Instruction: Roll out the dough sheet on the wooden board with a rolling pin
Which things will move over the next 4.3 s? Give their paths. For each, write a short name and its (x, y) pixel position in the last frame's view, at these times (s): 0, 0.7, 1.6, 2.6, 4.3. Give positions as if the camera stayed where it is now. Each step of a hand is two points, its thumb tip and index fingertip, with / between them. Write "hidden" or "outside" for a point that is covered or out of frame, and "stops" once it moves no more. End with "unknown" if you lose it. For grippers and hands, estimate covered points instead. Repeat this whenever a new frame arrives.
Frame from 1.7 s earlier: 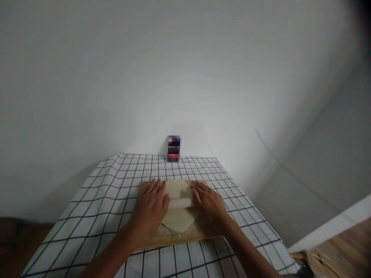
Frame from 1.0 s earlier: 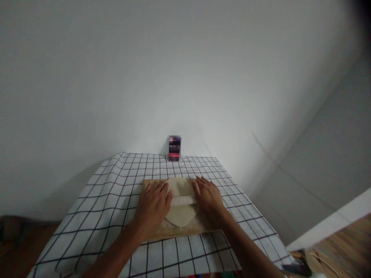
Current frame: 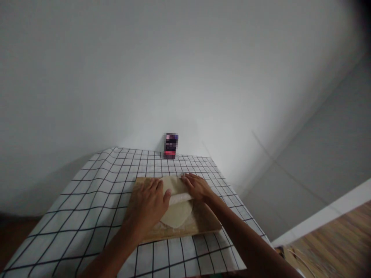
wooden rolling pin: (178, 198) (178, 205) (177, 198) (173, 185) (171, 180)
left hand: (168, 191)/(163, 183) (172, 206)/(168, 189) (168, 193)/(165, 183) (169, 181)/(161, 181) (162, 171)/(159, 171)
right hand: (183, 177)/(180, 179) (191, 192)/(186, 186) (185, 181)/(182, 179) (173, 169)/(175, 174) (178, 166)/(179, 171)

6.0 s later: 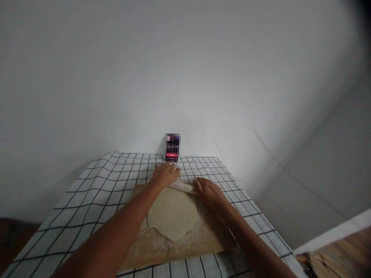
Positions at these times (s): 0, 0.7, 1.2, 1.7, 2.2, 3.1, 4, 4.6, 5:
wooden rolling pin: (183, 187) (175, 223) (175, 236) (177, 239) (178, 217) (181, 223) (184, 237) (199, 206) (202, 199)
flat dough sheet: (173, 212) (173, 212) (173, 212) (173, 212) (173, 212) (173, 212) (173, 212) (171, 215) (173, 224)
left hand: (179, 170)/(177, 170) (161, 247)/(166, 218) unknown
right hand: (195, 182)/(193, 186) (193, 208)/(190, 207) (195, 230)/(190, 214) (195, 241)/(191, 225) (197, 201)/(194, 189) (199, 209)/(196, 200) (209, 256)/(206, 243) (197, 218)/(192, 221) (201, 217)/(196, 224)

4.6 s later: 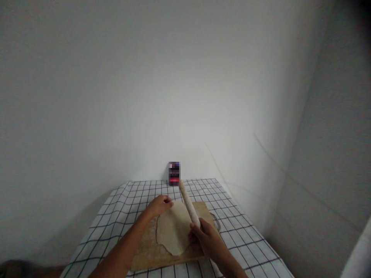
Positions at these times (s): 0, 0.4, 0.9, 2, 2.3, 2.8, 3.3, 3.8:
wooden rolling pin: (194, 215) (195, 209) (209, 208) (217, 218) (213, 224) (201, 229) (182, 237) (182, 236)
flat dough sheet: (175, 228) (175, 230) (174, 216) (176, 223) (179, 227) stops
left hand: (177, 202)/(172, 204) (176, 205)/(173, 211) (188, 235)/(189, 221) (194, 236)/(189, 217) (160, 241)/(162, 224) (145, 232)/(152, 221) (172, 216)/(174, 214) (170, 213)/(173, 211)
right hand: (191, 223)/(191, 230) (194, 221)/(193, 231) (206, 217)/(203, 227) (217, 236)/(220, 248) (215, 248)/(217, 251) (207, 247)/(215, 257) (194, 225)/(204, 240) (199, 229)/(193, 219)

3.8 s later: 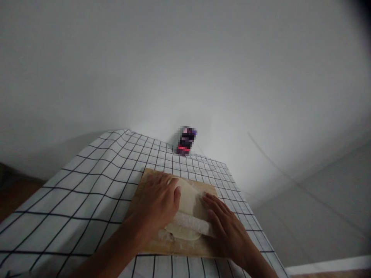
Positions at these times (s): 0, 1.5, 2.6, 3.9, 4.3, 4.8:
wooden rolling pin: (187, 222) (191, 220) (191, 213) (192, 213) (189, 207) (187, 203)
left hand: (178, 189)/(180, 186) (181, 197)/(182, 185) (182, 195)/(185, 183) (186, 198)/(186, 185) (184, 193)/(183, 183) (183, 187)/(181, 181)
right hand: (210, 219)/(202, 204) (215, 207)/(207, 196) (212, 197)/(204, 189) (211, 195)/(204, 187) (202, 183)/(195, 179) (200, 178)/(196, 177)

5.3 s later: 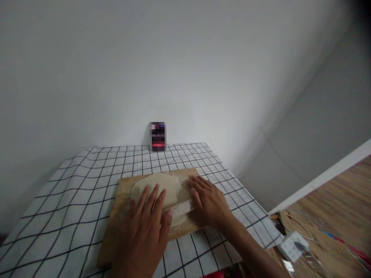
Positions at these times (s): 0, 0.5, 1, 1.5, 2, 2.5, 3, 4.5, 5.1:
wooden rolling pin: (177, 209) (169, 191) (163, 187) (169, 192) (175, 215) (176, 217) (172, 210) (172, 210) (169, 187)
left hand: (171, 213)/(167, 192) (162, 183)/(158, 178) (151, 173)/(151, 177) (155, 183)/(154, 178) (162, 210)/(161, 191) (163, 219)/(162, 199) (166, 214)/(160, 194) (162, 209)/(160, 191) (162, 184)/(160, 178)
right hand: (192, 190)/(187, 182) (173, 163)/(176, 170) (171, 161)/(173, 164) (178, 170)/(178, 172) (192, 210)/(185, 201) (191, 205)/(186, 196) (188, 188)/(183, 183) (190, 197)/(185, 191) (179, 166)/(180, 171)

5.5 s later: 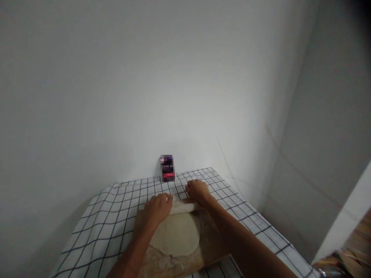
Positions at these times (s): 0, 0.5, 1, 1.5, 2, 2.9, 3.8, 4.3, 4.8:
wooden rolling pin: (181, 208) (181, 209) (183, 231) (185, 238) (176, 217) (177, 219) (175, 218) (187, 194) (191, 191)
left hand: (170, 199)/(170, 200) (170, 200)/(169, 197) (181, 242)/(175, 220) (175, 251)/(173, 233) (164, 209)/(167, 201) (163, 219)/(165, 210) (166, 217)/(164, 208) (157, 206)/(158, 207) (168, 215)/(161, 205)
right hand: (188, 186)/(189, 189) (189, 189)/(190, 191) (194, 210)/(191, 209) (200, 242)/(200, 235) (187, 202)/(188, 207) (190, 201)/(189, 207) (184, 205)/(188, 211) (196, 193)/(195, 205) (197, 190)/(196, 204)

